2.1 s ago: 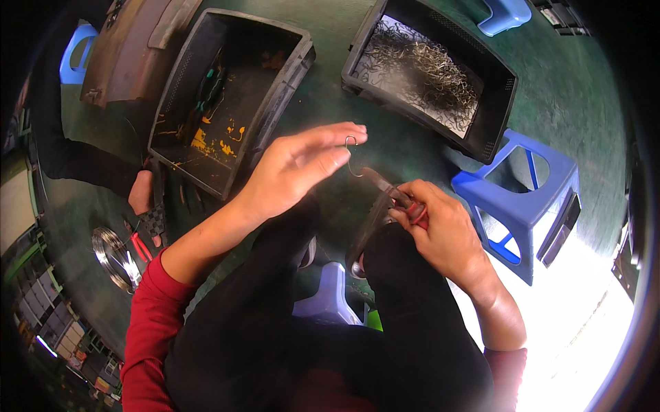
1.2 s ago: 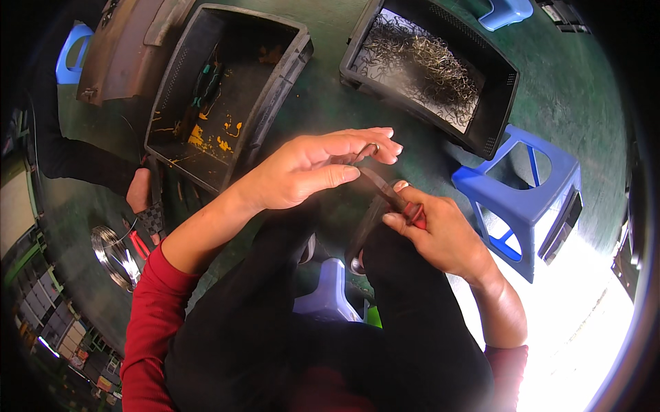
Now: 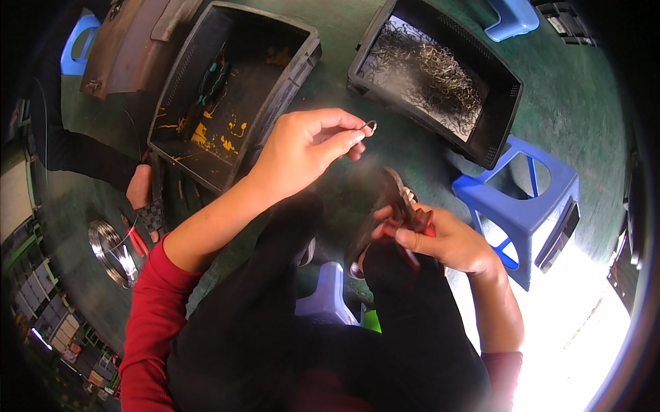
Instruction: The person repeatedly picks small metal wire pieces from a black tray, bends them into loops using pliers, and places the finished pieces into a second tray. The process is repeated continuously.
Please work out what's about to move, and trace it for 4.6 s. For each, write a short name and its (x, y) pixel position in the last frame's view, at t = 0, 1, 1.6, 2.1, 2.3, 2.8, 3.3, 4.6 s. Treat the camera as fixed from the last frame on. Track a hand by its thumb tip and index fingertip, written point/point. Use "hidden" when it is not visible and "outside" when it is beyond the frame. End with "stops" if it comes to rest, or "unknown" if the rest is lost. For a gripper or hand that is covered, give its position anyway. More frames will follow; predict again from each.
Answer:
red-handled pliers: (406, 213) (414, 205) (415, 206) (413, 198) (412, 196) (413, 189) (417, 192) (413, 180)
small metal wire hook: (368, 128) (375, 161) (381, 162) (381, 165) (381, 163) (382, 158) (363, 145) (370, 150)
left hand: (356, 137)/(365, 133) (361, 163)/(380, 162) (363, 168)/(384, 162) (363, 171)/(383, 165) (363, 170)/(382, 163) (370, 172)/(384, 167) (358, 142)/(366, 144) (366, 160)/(358, 194)
right hand: (395, 233)/(379, 220) (399, 224)/(393, 219) (400, 221)/(388, 212) (398, 214)/(401, 209) (397, 210)/(402, 203) (398, 203)/(404, 190) (404, 204)/(403, 201) (419, 195)/(420, 178)

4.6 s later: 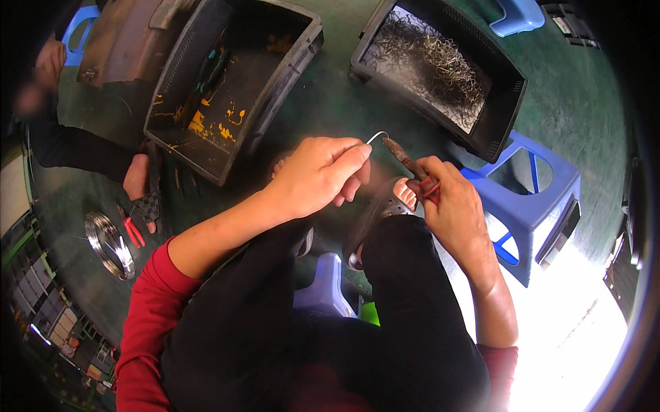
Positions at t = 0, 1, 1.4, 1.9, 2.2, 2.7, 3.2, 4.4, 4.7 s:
red-handled pliers: (416, 170) (421, 181) (418, 189) (429, 179) (424, 172) (436, 154) (484, 100) (448, 144) (450, 148)
small metal wire hook: (372, 138) (367, 128) (380, 138) (379, 157) (387, 153) (399, 148) hidden hidden hidden
teal and black pliers: (210, 72) (210, 72) (210, 72) (210, 72) (210, 72) (210, 72) (210, 72) (227, 32) (231, 24)
left hand: (368, 147)/(359, 182) (362, 140)/(355, 165) (360, 142)/(366, 128) (357, 143)/(383, 121) (362, 155)/(396, 135) (354, 137)/(363, 128) (217, 83)/(221, 79) (281, 54)/(273, 47) (248, 33)/(246, 39)
right hand: (422, 185)/(422, 168) (410, 196)/(415, 186) (406, 205)/(400, 196) (409, 193)/(398, 188) (398, 179)/(392, 168) (403, 171)/(411, 151) (463, 92)/(461, 85) (428, 149)/(429, 139) (430, 152)/(432, 143)

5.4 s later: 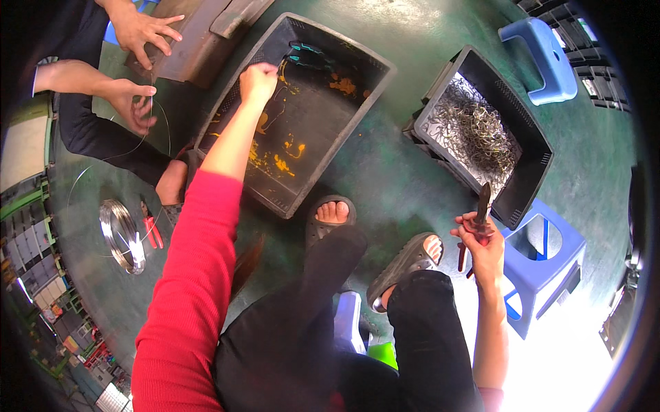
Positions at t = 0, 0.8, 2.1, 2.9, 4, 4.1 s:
red-handled pliers: (478, 224) (460, 219) (445, 232) (439, 237) (454, 233) (456, 232)
small metal wire hook: hidden (308, 92) (389, 170) (392, 184) (403, 198) (405, 202)
left hand: (272, 72)/(272, 69) (303, 96)/(304, 94) (409, 189)/(408, 185) (425, 187)/(437, 190) (418, 180)/(423, 196) (414, 174)/(417, 196)
right hand: (462, 228)/(463, 218) (442, 230)/(444, 218) (445, 245)/(455, 223) (442, 250)/(451, 234) (459, 248)/(463, 228) (466, 245)/(470, 223)

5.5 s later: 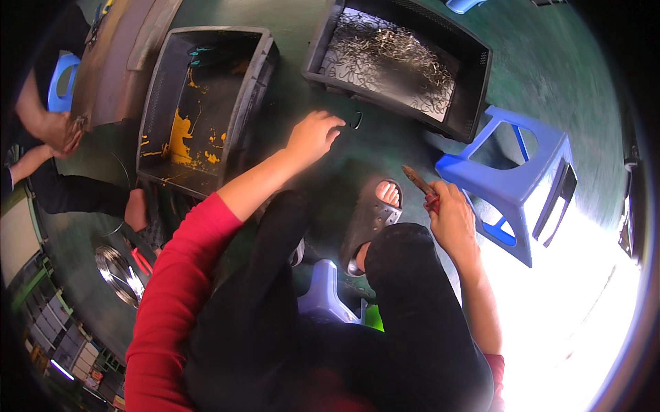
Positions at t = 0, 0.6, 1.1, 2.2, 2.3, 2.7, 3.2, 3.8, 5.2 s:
red-handled pliers: (426, 190) (420, 194) (378, 186) (358, 200) (361, 207) (370, 219) (373, 204) (375, 195) (374, 191)
small metal wire hook: (357, 121) (361, 115) (325, 141) (308, 169) (314, 178) (328, 190) (331, 185) (331, 171) (322, 160)
left hand: (337, 133)/(340, 124) (356, 118)/(351, 113) (310, 144)/(328, 139) (287, 178)/(310, 174) (292, 183)/(317, 178) (297, 200)/(333, 186) (304, 194)/(328, 185) (307, 187)/(330, 173) (277, 141)/(304, 138)
right hand: (433, 208)/(433, 186) (423, 210)/(425, 190) (371, 209)/(368, 195) (339, 221)/(345, 214) (342, 229)/(350, 223) (348, 245)/(359, 231) (363, 215)/(364, 199) (377, 204)/(372, 185) (375, 216)/(370, 198)

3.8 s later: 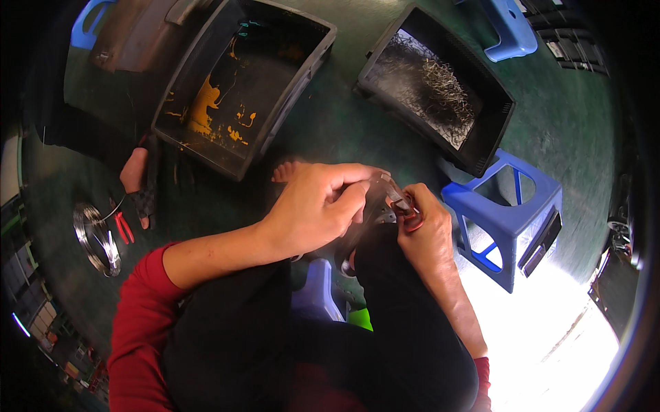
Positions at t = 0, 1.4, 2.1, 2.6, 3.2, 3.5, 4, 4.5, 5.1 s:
small metal wire hook: (378, 176) (367, 164) (377, 168) (383, 174) (376, 174) (377, 172) (369, 152) (372, 154) (377, 162)
left hand: (364, 185)/(381, 178) (350, 137)/(366, 140) (366, 172)/(377, 172) (374, 181)/(387, 181) (366, 188)/(375, 189) (371, 183)/(383, 179) (364, 153)/(375, 155) (366, 157)/(378, 155) (376, 156)/(396, 169)
right hand: (403, 214)/(404, 196) (401, 224)/(400, 208) (397, 230)/(392, 212) (396, 222)/(399, 207) (406, 209)/(406, 196) (405, 207)/(406, 192) (412, 218)/(411, 189) (410, 218)/(411, 190) (389, 221)/(396, 203)

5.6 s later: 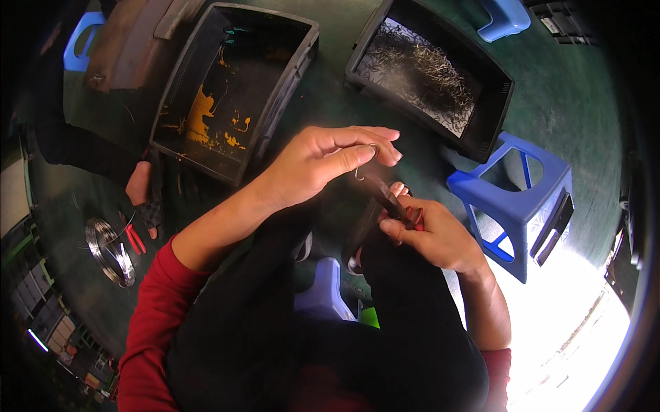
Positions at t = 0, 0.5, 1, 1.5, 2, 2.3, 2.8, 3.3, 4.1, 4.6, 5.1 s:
red-handled pliers: (396, 207) (402, 212) (400, 214) (389, 222) (392, 223) (390, 216) (390, 214) (385, 199) (379, 195) (388, 198) (395, 197)
small metal wire hook: (362, 163) (356, 140) hidden hidden hidden hidden hidden hidden hidden hidden hidden
small metal wire hook: hidden hidden hidden hidden hidden hidden hidden (293, 101) (339, 163) (352, 166) (367, 163)
left hand: (371, 151)/(391, 160) (355, 115)/(376, 129) outside unknown
right hand: (385, 225)/(391, 217) (391, 225)/(397, 206) (395, 230)/(402, 212) (387, 237)/(392, 218) (386, 236)/(392, 216) (387, 230)/(392, 213) (387, 227)/(393, 208) (377, 217)/(380, 198) (369, 219)/(369, 200) (376, 214)/(380, 210) (383, 219)/(389, 209)

